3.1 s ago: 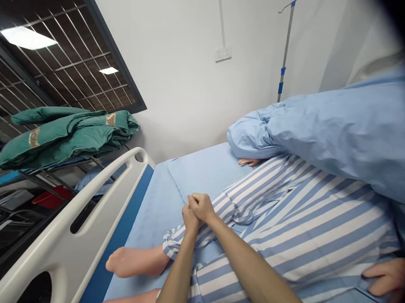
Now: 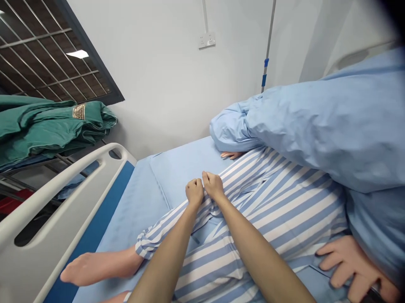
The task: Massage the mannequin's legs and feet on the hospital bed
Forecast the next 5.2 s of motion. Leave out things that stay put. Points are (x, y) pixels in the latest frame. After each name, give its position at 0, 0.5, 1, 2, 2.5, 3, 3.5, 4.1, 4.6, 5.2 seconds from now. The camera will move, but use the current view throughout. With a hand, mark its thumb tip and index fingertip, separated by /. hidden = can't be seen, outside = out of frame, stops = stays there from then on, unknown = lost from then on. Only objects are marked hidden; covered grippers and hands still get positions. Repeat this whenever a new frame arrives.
left hand: (197, 179)/(199, 187) (205, 173)/(208, 181) (206, 174)/(206, 183) (217, 170)/(217, 179) (223, 168)/(224, 174) (221, 170)/(219, 177) (164, 209)/(161, 217) (157, 219)/(158, 224) (156, 221)/(159, 220) (127, 247)/(127, 259)
right hand: (204, 172)/(204, 181) (207, 170)/(204, 179) (210, 171)/(210, 179) (217, 168)/(219, 175) (221, 164)/(226, 173) (225, 162)/(227, 170) (222, 164)/(225, 173) (216, 171)/(220, 178) (146, 210)/(152, 218) (146, 209)/(152, 219)

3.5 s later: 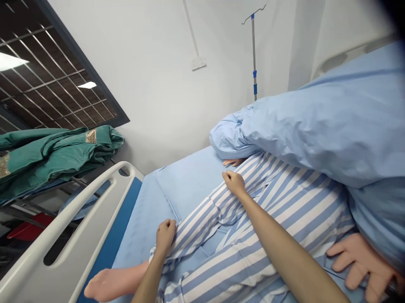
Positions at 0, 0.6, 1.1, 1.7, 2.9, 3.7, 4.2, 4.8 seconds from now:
left hand: (173, 222)/(171, 231) (168, 233)/(169, 239) (167, 235)/(169, 234) (141, 263)/(142, 275) (157, 235)/(158, 243) (160, 230)/(164, 231) (168, 222)/(173, 229) (170, 215)/(170, 225)
right hand: (224, 173)/(228, 182) (219, 181)/(224, 187) (157, 225)/(162, 232) (157, 224)/(163, 234) (157, 224)/(162, 233) (163, 223)/(168, 231) (167, 214)/(170, 224) (174, 209)/(180, 217)

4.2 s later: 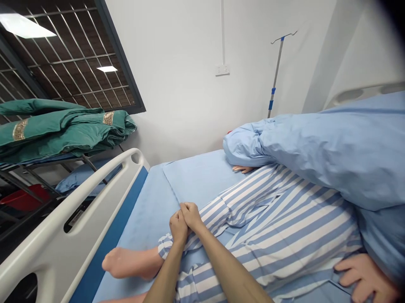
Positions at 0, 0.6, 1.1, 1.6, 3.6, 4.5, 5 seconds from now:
left hand: (182, 212)/(186, 220) (186, 206)/(185, 215) (192, 204)/(197, 209) (196, 199)/(199, 208) unknown
right hand: (183, 204)/(184, 214) (190, 201)/(195, 210) (194, 198)/(198, 206) (204, 194)/(209, 203) (222, 181)/(224, 190) (229, 180)/(227, 188) (227, 181)/(227, 186)

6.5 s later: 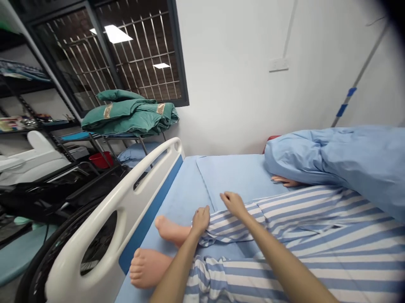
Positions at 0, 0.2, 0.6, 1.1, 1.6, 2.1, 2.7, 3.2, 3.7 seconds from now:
left hand: (207, 207)/(209, 216) (203, 207)/(208, 213) (198, 190)/(203, 202) (206, 206)/(214, 215) (212, 209)/(214, 214) (211, 204)/(214, 214) (217, 204)/(220, 212) (224, 197)/(226, 205) (229, 196)/(232, 202)
right hand: (221, 194)/(224, 204) (205, 202)/(204, 211) (207, 201)/(207, 212) (210, 200)/(211, 210) (210, 196)/(216, 207) (214, 201)/(214, 211) (219, 199)/(217, 206) (229, 195)/(226, 205) (231, 192)/(231, 202)

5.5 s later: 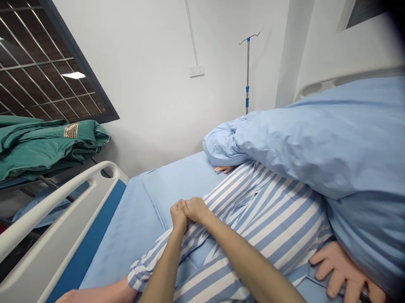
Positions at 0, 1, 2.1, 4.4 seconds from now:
left hand: (184, 201)/(187, 209) (198, 196)/(204, 204) (203, 189)/(206, 197) outside
right hand: (183, 202)/(185, 209) (198, 187)/(202, 195) (205, 185)/(206, 192) outside

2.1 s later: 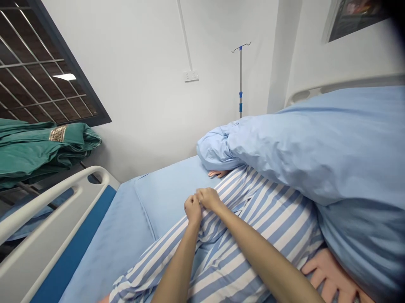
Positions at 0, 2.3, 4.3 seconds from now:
left hand: (196, 195)/(198, 203) outside outside
right hand: (198, 191)/(199, 197) outside unknown

